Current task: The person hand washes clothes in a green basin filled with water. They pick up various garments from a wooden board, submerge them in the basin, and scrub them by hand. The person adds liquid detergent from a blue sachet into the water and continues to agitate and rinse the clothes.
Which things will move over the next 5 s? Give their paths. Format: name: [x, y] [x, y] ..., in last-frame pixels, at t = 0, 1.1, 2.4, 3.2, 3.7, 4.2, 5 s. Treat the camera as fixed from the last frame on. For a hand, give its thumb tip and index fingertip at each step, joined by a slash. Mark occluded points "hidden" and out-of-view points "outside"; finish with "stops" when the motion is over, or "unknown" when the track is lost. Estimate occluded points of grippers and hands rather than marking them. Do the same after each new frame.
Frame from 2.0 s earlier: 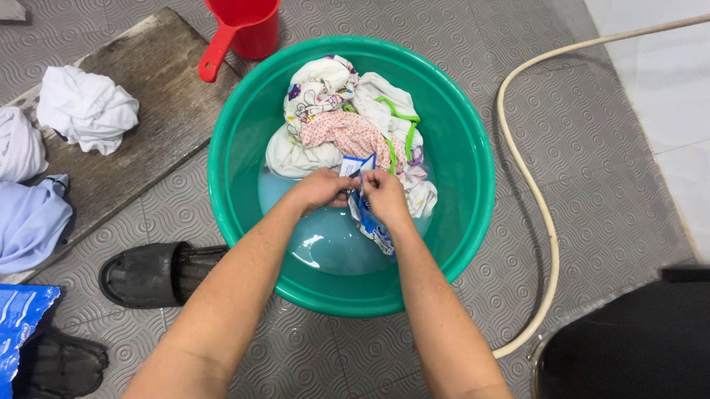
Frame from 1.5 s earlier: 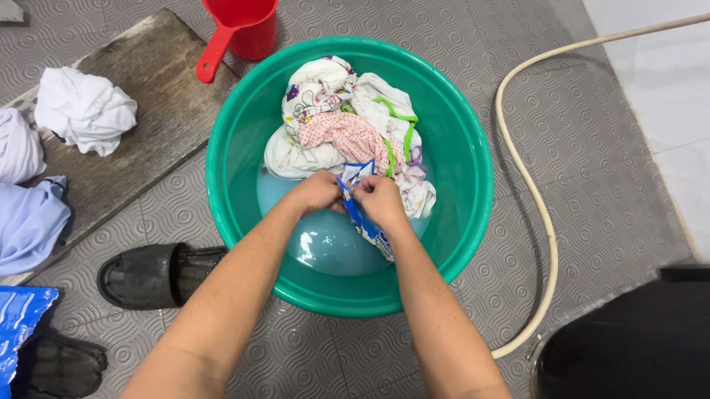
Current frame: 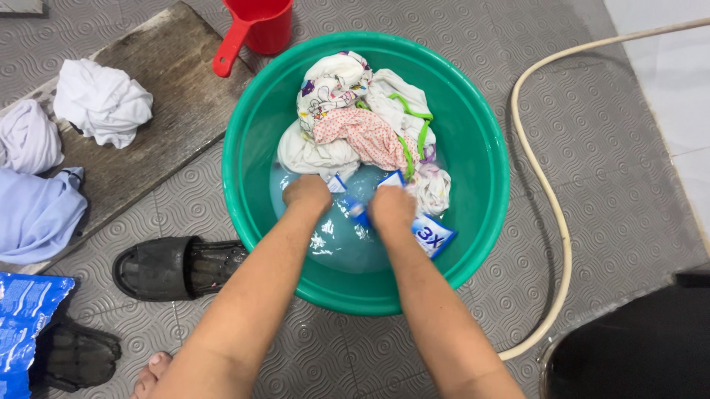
blue detergent sachet: [419, 225] [360, 214] [585, 149] [514, 201] stops
small white cloth with pastel print: [430, 190] [430, 190] [430, 190] [430, 190] [432, 214] [319, 260] [393, 211]
left hand: [320, 195]/[315, 191] [328, 198]/[324, 186] [372, 171]/[386, 150] [242, 147]/[245, 96] [248, 160]/[244, 102] [249, 155]/[246, 104] [249, 153]/[249, 102]
right hand: [375, 199]/[381, 201] [366, 208]/[392, 190] [605, 141]/[626, 125] [344, 229]/[340, 210] [394, 212]/[406, 199] [355, 195]/[354, 195] [367, 205]/[370, 191]

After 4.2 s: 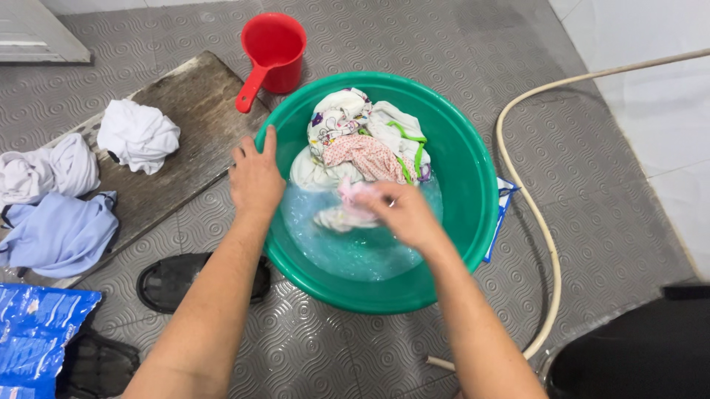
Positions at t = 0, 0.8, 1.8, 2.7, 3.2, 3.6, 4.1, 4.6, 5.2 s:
small white cloth with pastel print: [348, 208] [399, 216] [368, 227] [362, 209] [365, 217] [381, 193] [355, 217] [352, 204] [362, 192]
left hand: [269, 171]/[269, 127] [269, 169]/[271, 125] [273, 164]/[276, 119] [303, 167]/[322, 136] [336, 197]/[324, 189] [386, 192]/[381, 194] [344, 213]/[322, 188] [348, 232]/[346, 203] [374, 178]/[366, 174]
right hand: [363, 201]/[362, 202] [372, 220]/[374, 208] [372, 241]/[387, 202] [359, 240]/[365, 228] [405, 210]/[413, 202] [385, 184]/[364, 191] [366, 217]/[392, 199] [360, 204]/[354, 197] [364, 194]/[357, 190]

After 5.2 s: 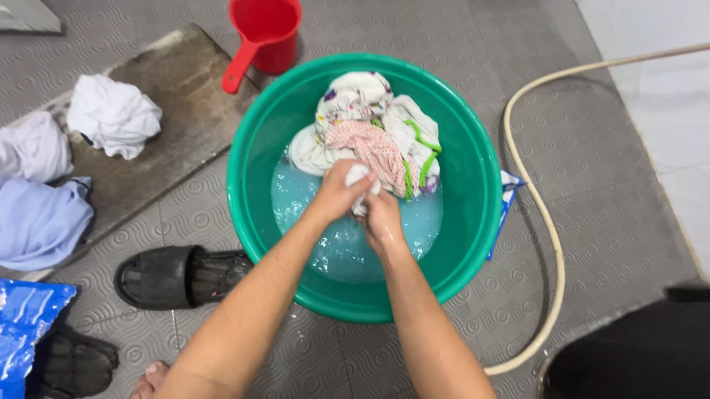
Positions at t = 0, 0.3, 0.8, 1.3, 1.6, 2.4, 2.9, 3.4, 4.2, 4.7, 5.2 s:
small white cloth with pastel print: [361, 186] [351, 195] [350, 193] [342, 182] [193, 67] [166, 92] stops
pink patterned cloth: [368, 146] [368, 146] [368, 146] [368, 146] [368, 146] [371, 169] [354, 237] [355, 217] [355, 189] [375, 194] [358, 210]
left hand: [374, 171]/[365, 166] [364, 171]/[366, 176] [357, 163]/[358, 179] [341, 185]/[340, 169] [204, 79]/[181, 58] [294, 157]/[298, 140] [357, 192]/[359, 212] [326, 196]/[320, 170] [330, 221]/[339, 192] [344, 169]/[349, 178] [366, 189]/[356, 193]
right hand: [362, 186]/[354, 182] [357, 194]/[346, 184] [326, 214]/[334, 215] [334, 204]/[343, 177] [361, 191]/[362, 174] [363, 215]/[373, 191] [379, 221]/[367, 218] [399, 205]/[402, 192] [357, 217]/[356, 205] [414, 174]/[397, 170] [369, 183]/[355, 193]

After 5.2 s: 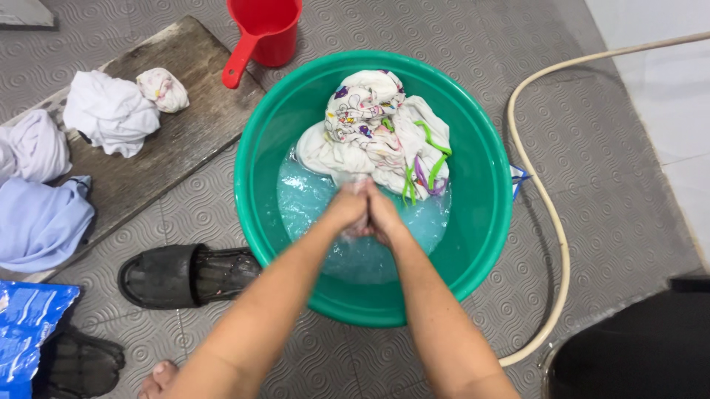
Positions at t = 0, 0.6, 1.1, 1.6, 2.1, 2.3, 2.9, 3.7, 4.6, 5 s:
pink patterned cloth: [358, 211] [369, 207] [374, 186] [358, 180] [356, 188] [353, 185] [213, 100] [166, 130] stops
white garment with purple cartoon print: [363, 106] [363, 106] [363, 106] [363, 106] [363, 106] [363, 106] [363, 106] [337, 101] [350, 111] [363, 89]
left hand: [366, 189]/[356, 192] [374, 226]/[357, 190] [364, 203]/[362, 175] [363, 160]/[364, 151] [365, 154]/[369, 159] [357, 147]/[359, 153] [208, 125]/[190, 109] [258, 174]/[234, 108] [266, 175]/[240, 110] [266, 172]/[241, 109]
right hand: [369, 182]/[355, 192] [372, 195]/[400, 194] [384, 178]/[372, 180] [370, 178]/[352, 168] [338, 200]/[342, 198] [337, 195]/[342, 192] [342, 192]/[348, 169] [348, 126]/[343, 87] [354, 128]/[350, 122] [432, 22]/[436, 22]

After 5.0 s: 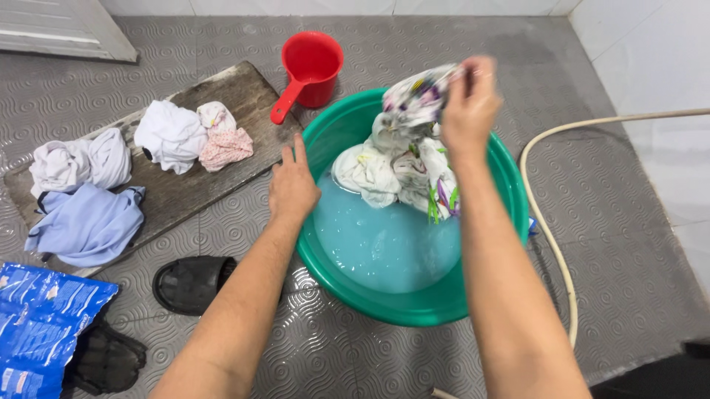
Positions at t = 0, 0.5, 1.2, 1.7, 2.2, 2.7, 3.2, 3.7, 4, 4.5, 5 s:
white garment with purple cartoon print: [414, 105] [422, 196] [415, 240] [390, 260] [379, 214] [376, 233] [395, 228] [399, 218] [398, 237] [388, 242] [370, 232]
left hand: [307, 187]/[293, 133] [309, 188]/[295, 133] [308, 182]/[296, 131] [307, 182]/[295, 131] [312, 182]/[300, 131] [346, 208]/[362, 181] [368, 218]/[364, 195] [423, 230]/[416, 219] [382, 219]/[378, 205] [392, 214]/[383, 219] [381, 276]/[378, 223]
right hand: [459, 70]/[462, 71] [460, 117]/[448, 124] [414, 254]/[416, 253] [401, 234]/[399, 242] [424, 213]/[419, 188] [398, 269]/[389, 233] [419, 227]/[433, 219] [398, 212]/[381, 210] [407, 229]/[411, 239] [401, 212]/[384, 217] [392, 256]/[409, 241]

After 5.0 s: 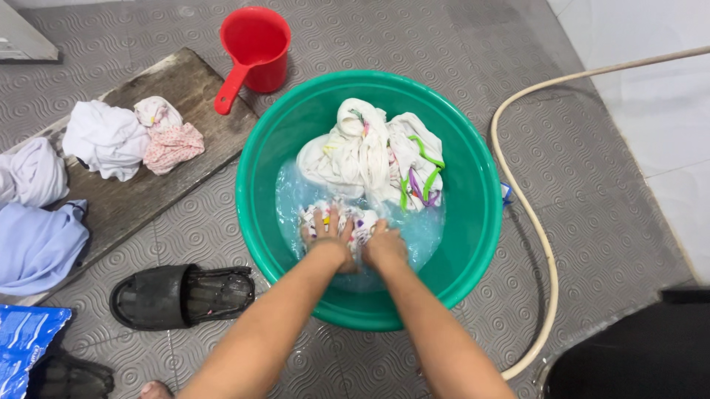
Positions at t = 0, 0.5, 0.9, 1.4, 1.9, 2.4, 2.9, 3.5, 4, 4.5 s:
white garment with purple cartoon print: [342, 225] [341, 229] [401, 189] [447, 169] [400, 243] [352, 235] [288, 227] [108, 187] [127, 173] [114, 189]
long white cloth: [366, 147] [366, 147] [366, 147] [366, 147] [366, 147] [366, 147] [366, 147] [366, 147] [361, 143] [359, 223]
left hand: [357, 270]/[349, 214] [350, 248]/[338, 200] [356, 142]/[361, 122] [402, 74]/[382, 91] [396, 135]/[402, 113] [366, 128]/[365, 133] [302, 183]/[305, 160] [120, 164]/[86, 158] [148, 169]/[122, 152] [364, 239]/[359, 185]
right hand: [369, 245]/[385, 227] [349, 244]/[351, 242] [415, 131]/[405, 148] [422, 89]/[391, 77] [372, 167]/[350, 170] [324, 216]/[338, 217] [305, 207]/[308, 191] [371, 201]/[381, 197] [358, 205]/[363, 199] [403, 227]/[415, 213]

